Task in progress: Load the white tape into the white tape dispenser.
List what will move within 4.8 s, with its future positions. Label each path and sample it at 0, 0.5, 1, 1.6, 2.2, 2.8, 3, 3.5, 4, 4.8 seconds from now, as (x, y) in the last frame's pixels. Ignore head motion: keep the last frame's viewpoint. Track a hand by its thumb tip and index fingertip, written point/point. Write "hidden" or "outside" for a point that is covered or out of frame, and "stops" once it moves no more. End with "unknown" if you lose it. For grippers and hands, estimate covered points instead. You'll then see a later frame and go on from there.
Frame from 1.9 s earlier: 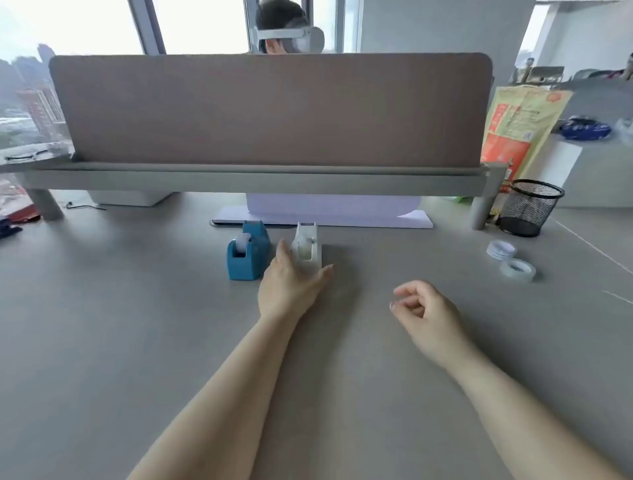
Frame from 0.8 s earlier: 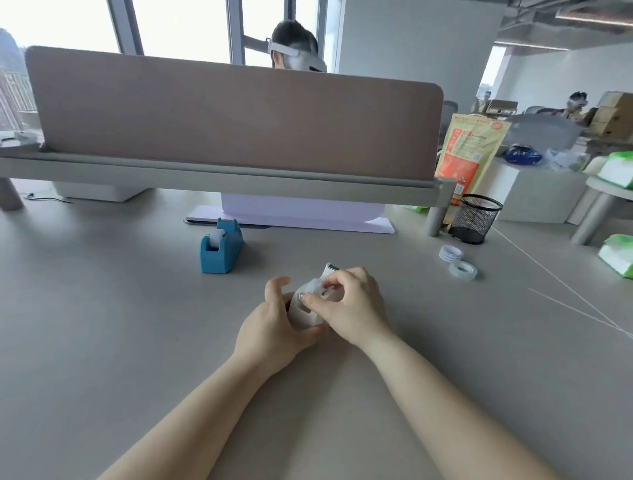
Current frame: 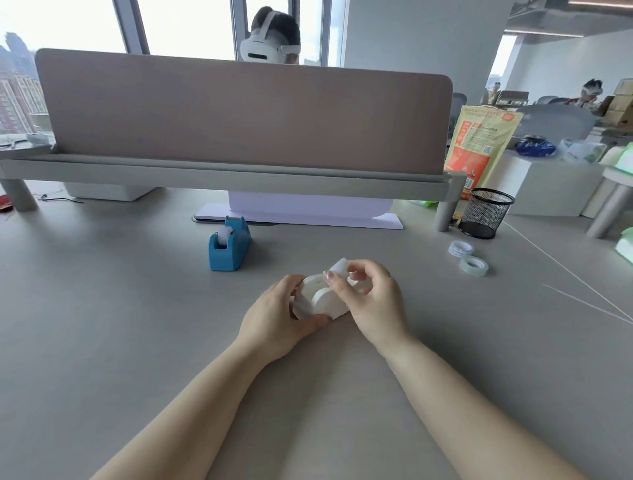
white tape dispenser: (322, 299) (331, 285) stops
thin white tape roll: (338, 270) (381, 291) (357, 309) (352, 310) (361, 325) (363, 329) (363, 329) (456, 307) (468, 307) (468, 307)
small white plastic spindle: (336, 272) (384, 294) (360, 309) (355, 311) (376, 300) (356, 309) (350, 305) (379, 306) (451, 295) (445, 294)
left hand: (331, 318)/(310, 283) (312, 298)/(296, 264) (353, 317)/(352, 314) (341, 309)/(345, 313) (350, 321)/(349, 320) (351, 315)/(357, 302) (344, 310)/(352, 300) (368, 313)/(379, 306) (444, 298)/(452, 293) (440, 296)/(443, 291)
right hand: (322, 275)/(338, 272) (368, 303)/(381, 288) (349, 326)/(353, 291) (352, 317)/(357, 307) (378, 301)/(383, 300) (361, 315)/(358, 304) (361, 319)/(360, 308) (457, 313)/(459, 319) (492, 281)/(490, 277) (478, 280)/(481, 272)

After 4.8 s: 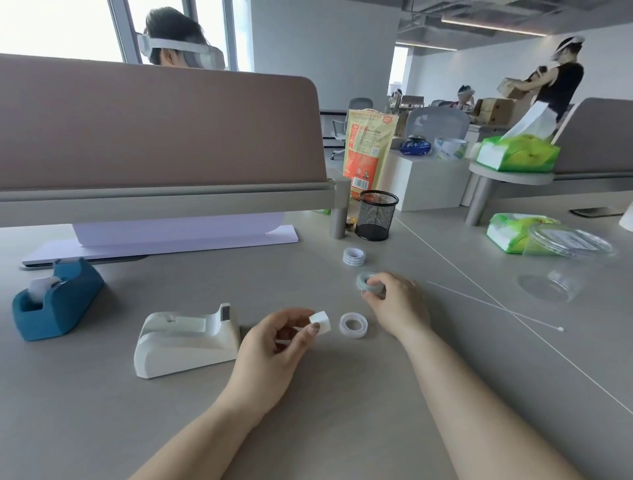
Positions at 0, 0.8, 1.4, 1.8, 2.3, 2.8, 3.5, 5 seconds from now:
small white plastic spindle: (319, 322) (193, 355) (209, 357) (209, 353) (205, 362) (202, 372) (197, 374) (202, 388)
translucent greenish-white tape roll: (369, 282) (225, 349) (217, 354) (212, 357) (208, 363) (203, 373) (197, 372) (198, 384)
left hand: (314, 325)/(317, 318) (190, 371)/(192, 355) (204, 368)/(201, 355) (204, 359)/(202, 354) (201, 363)/(198, 366) (196, 380)/(190, 353) (196, 389)/(207, 361) (211, 387)/(202, 380)
right hand: (367, 289)/(371, 280) (235, 342)/(234, 350) (231, 351)/(214, 347) (215, 363)/(197, 354) (212, 369)/(196, 353) (222, 365)/(197, 365) (212, 373)/(212, 357) (206, 389)/(203, 367)

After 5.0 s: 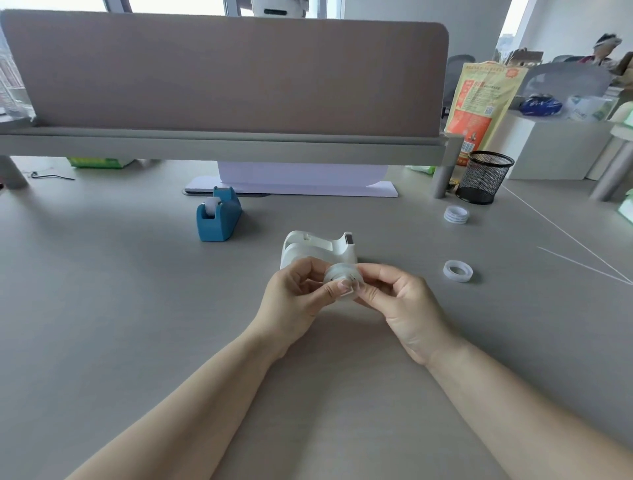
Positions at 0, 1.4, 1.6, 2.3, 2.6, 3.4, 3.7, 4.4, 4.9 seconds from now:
small white plastic spindle: (343, 284) hidden hidden hidden (306, 226) (303, 237) (302, 241) (306, 241) (309, 242)
translucent greenish-white tape roll: (342, 279) (346, 275) (348, 278) (344, 277) (306, 226) (303, 234) (300, 236) (310, 232) (309, 236)
left hand: (350, 284)/(341, 280) (345, 275)/(343, 258) (356, 291)/(347, 265) (343, 285)/(343, 265) (297, 224)/(295, 220) (295, 231)/(298, 222) (313, 262)/(304, 228) (314, 263)/(303, 217) (306, 249)/(299, 234)
right hand: (351, 282)/(342, 270) (365, 270)/(362, 271) (372, 266)/(368, 272) (363, 269)/(362, 275) (358, 239)/(352, 238) (312, 232)/(307, 223) (309, 234)/(305, 229) (318, 232)/(305, 214) (334, 226)/(324, 229)

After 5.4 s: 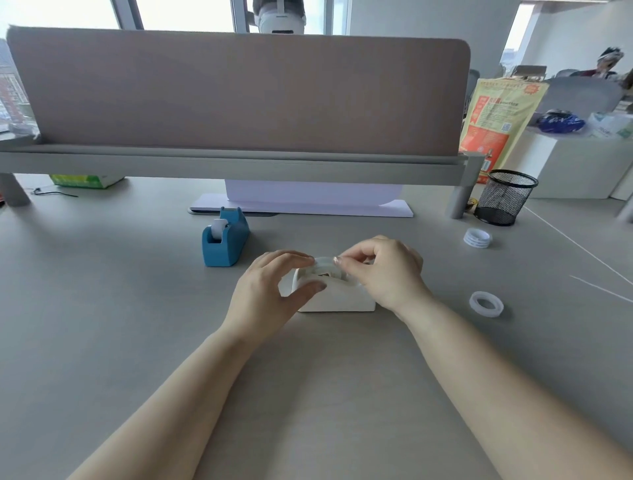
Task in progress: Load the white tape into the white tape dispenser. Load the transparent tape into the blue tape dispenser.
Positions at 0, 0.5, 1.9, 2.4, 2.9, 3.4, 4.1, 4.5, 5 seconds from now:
white tape dispenser: (334, 291) (334, 291) (338, 290) (338, 290) (337, 290) (337, 290) (331, 291) (340, 281) (344, 239)
translucent greenish-white tape roll: (324, 268) (324, 268) (324, 268) (324, 268) (324, 268) (324, 268) (323, 283) (341, 273) (345, 229)
left hand: (324, 284)/(312, 263) (328, 286)/(319, 251) (326, 285)/(315, 253) (326, 286)/(317, 253) (324, 287)/(314, 254) (327, 286)/(316, 254) (335, 312)/(311, 276) (331, 307)/(336, 286) (340, 256)/(333, 246)
right hand: (334, 252)/(338, 262) (341, 250)/(344, 262) (376, 267)/(382, 278) (374, 270)/(376, 284) (398, 285)/(375, 260) (396, 301)/(363, 287) (356, 307)/(344, 302) (349, 298)/(342, 278) (355, 248)/(356, 242)

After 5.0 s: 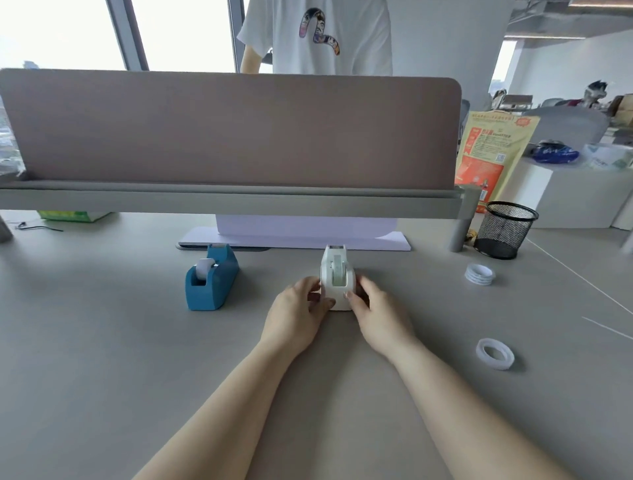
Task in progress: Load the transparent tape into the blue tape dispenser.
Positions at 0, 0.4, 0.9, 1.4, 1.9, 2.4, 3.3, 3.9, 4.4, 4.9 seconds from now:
blue tape dispenser: (212, 279) (221, 274) (213, 273) (254, 349) (304, 390) (306, 392) (291, 396) (288, 397) (288, 399) (302, 389)
wide pale lavender tape roll: (205, 267) (204, 269) (203, 271) (237, 346) (283, 376) (285, 376) (280, 370) (278, 377) (275, 362) (351, 337)
small white plastic spindle: hidden hidden hidden hidden hidden hidden hidden hidden (274, 362) (353, 332)
left hand: (333, 299)/(326, 287) (236, 280)/(206, 258) (224, 289)/(192, 284) (249, 397)/(228, 348) (265, 450)/(277, 366) (267, 444)/(274, 364) (273, 438)/(270, 372) (272, 439)/(271, 372) (273, 437)/(276, 369) (271, 423)/(272, 361)
right hand: (349, 290)/(350, 281) (358, 306)/(362, 292) (353, 312)/(356, 301) (356, 368)/(359, 355) (330, 420)/(333, 353) (333, 419)/(338, 361) (267, 366)/(297, 402) (264, 367)/(294, 404) (264, 350)/(289, 375) (337, 341)/(347, 335)

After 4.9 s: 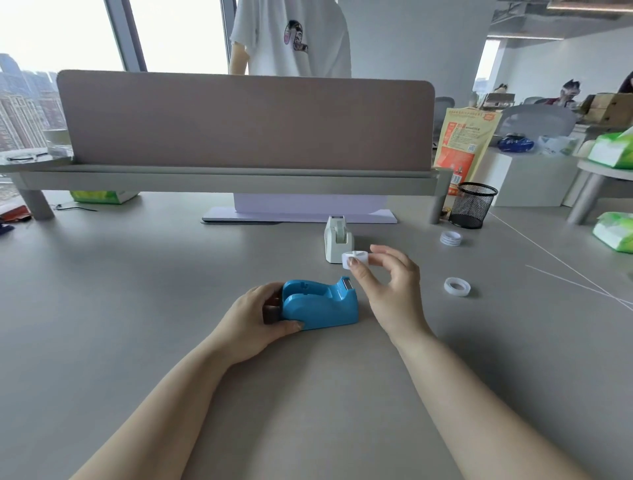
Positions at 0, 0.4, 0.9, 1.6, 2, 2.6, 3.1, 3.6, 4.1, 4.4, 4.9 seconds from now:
wide pale lavender tape roll: (355, 259) (357, 273) (347, 296) (338, 288) (339, 293) (344, 296) (432, 302) (451, 303) (459, 307) stops
small white plastic spindle: (356, 256) (357, 268) (351, 294) (344, 292) (348, 296) (374, 292) (500, 290) (488, 261) (491, 254) (495, 251) (493, 249)
left hand: (300, 325)/(297, 287) (302, 318)/(286, 267) (339, 307)/(331, 278) (341, 304)/(331, 293) (336, 313)/(329, 272) (345, 312)/(350, 285) (446, 311)/(442, 287) (457, 311)/(444, 277) (457, 250)/(442, 233) (450, 245)/(448, 227) (446, 244)/(438, 242)
right hand: (347, 259)/(352, 262) (349, 276)/(352, 274) (355, 295)/(344, 296) (345, 296)/(344, 281) (348, 297)/(344, 285) (383, 290)/(381, 287) (508, 289)/(509, 290) (495, 257)/(495, 260) (498, 252)/(499, 253) (504, 251)/(502, 251) (500, 249)/(500, 247)

